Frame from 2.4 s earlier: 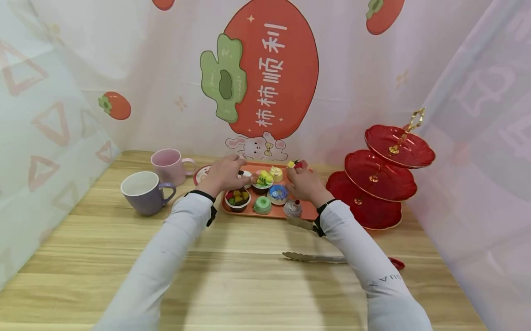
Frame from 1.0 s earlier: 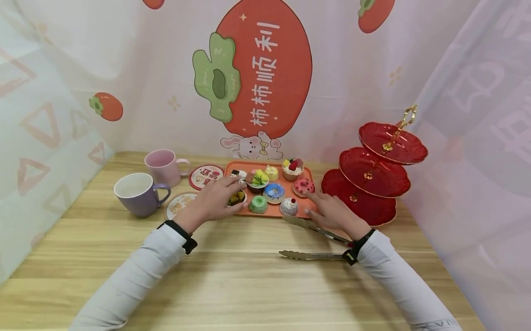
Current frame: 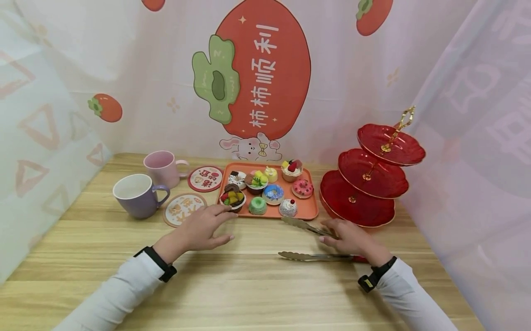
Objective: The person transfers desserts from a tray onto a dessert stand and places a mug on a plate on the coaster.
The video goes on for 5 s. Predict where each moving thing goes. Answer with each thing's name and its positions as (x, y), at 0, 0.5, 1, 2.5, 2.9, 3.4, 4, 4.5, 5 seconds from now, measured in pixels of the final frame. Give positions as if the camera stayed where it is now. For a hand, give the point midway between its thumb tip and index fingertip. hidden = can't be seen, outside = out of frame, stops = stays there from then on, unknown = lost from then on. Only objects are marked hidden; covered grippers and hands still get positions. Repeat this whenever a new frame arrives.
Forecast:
metal tongs with red handle: (330, 247) (330, 247) (331, 246) (335, 246) (337, 245) (336, 242) (332, 237) (323, 232) (306, 225)
left hand: (231, 227) (233, 236) (231, 236) (231, 239) (230, 238) (227, 237) (226, 233) (217, 215) (211, 205)
right hand: (317, 231) (325, 245) (327, 250) (338, 252) (338, 252) (336, 247) (334, 245) (323, 241) (306, 231)

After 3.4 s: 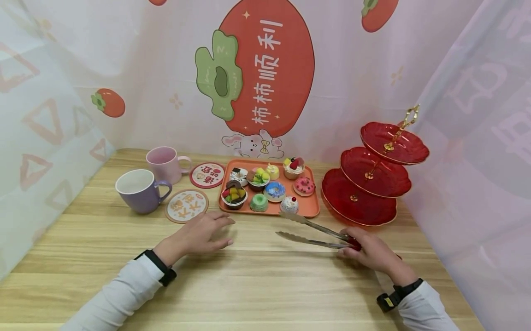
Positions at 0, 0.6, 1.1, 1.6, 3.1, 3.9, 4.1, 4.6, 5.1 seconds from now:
metal tongs with red handle: (338, 240) (334, 235) (325, 230) (308, 223) (280, 209) (277, 209) (276, 209) (277, 211) (285, 212)
left hand: (228, 233) (227, 230) (219, 212) (212, 202) (215, 204) stops
right hand: (337, 246) (335, 243) (324, 239) (307, 229) (282, 216) (280, 219) (280, 220) (279, 220) (288, 221)

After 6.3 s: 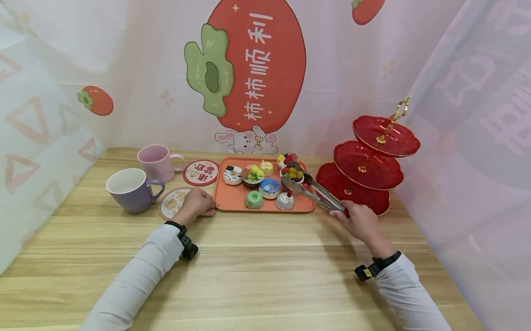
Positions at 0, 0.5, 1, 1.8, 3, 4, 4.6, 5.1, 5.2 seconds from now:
metal tongs with red handle: (328, 201) (338, 198) (348, 197) (354, 201) (358, 205) (369, 214) (355, 212) (333, 205) (327, 203)
chocolate cupcake with mixed fruit: (292, 175) (309, 170) (325, 169) (332, 175) (334, 178) stops
right hand: (333, 213) (345, 210) (357, 212) (363, 218) (366, 222) (377, 233) (362, 232) (342, 222) (337, 221)

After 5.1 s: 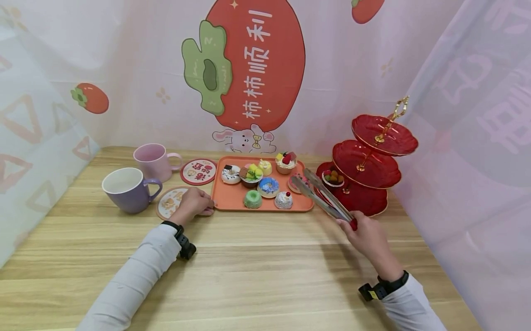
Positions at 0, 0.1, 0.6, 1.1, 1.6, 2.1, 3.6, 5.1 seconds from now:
metal tongs with red handle: (332, 204) (326, 202) (307, 199) (295, 197) (284, 192) (281, 190) (287, 192) (336, 209)
cupcake with green and yellow fruit: (251, 174) (251, 174) (251, 174) (251, 174) (251, 174) (252, 175) (258, 173) (305, 182)
right hand: (341, 221) (336, 220) (317, 217) (303, 212) (295, 211) (289, 205) (294, 207) (344, 229)

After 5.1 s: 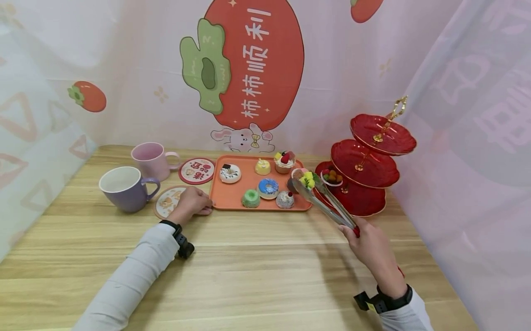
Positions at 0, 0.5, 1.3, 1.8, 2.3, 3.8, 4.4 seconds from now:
metal tongs with red handle: (334, 209) (350, 217) (378, 227) (391, 227) (395, 220) (393, 213) (400, 224)
cupcake with green and yellow fruit: (304, 181) (322, 186) (349, 194) (366, 198) (372, 194) (372, 192) (368, 190)
right hand: (342, 228) (358, 236) (384, 245) (397, 246) (401, 240) (398, 232) (404, 245)

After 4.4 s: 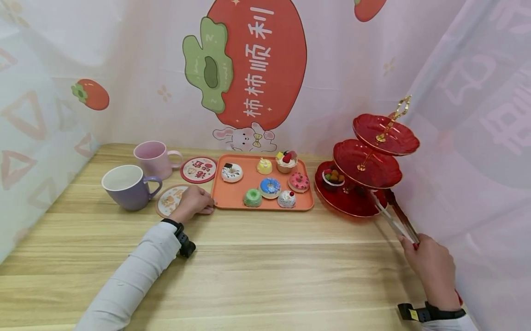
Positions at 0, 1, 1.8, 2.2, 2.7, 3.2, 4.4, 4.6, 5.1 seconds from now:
metal tongs with red handle: (402, 224) (371, 223) (333, 199) (325, 189) (318, 186) (310, 182) stops
right hand: (406, 246) (379, 246) (343, 220) (332, 207) (325, 202) (317, 197) (315, 197) (315, 198) (319, 202)

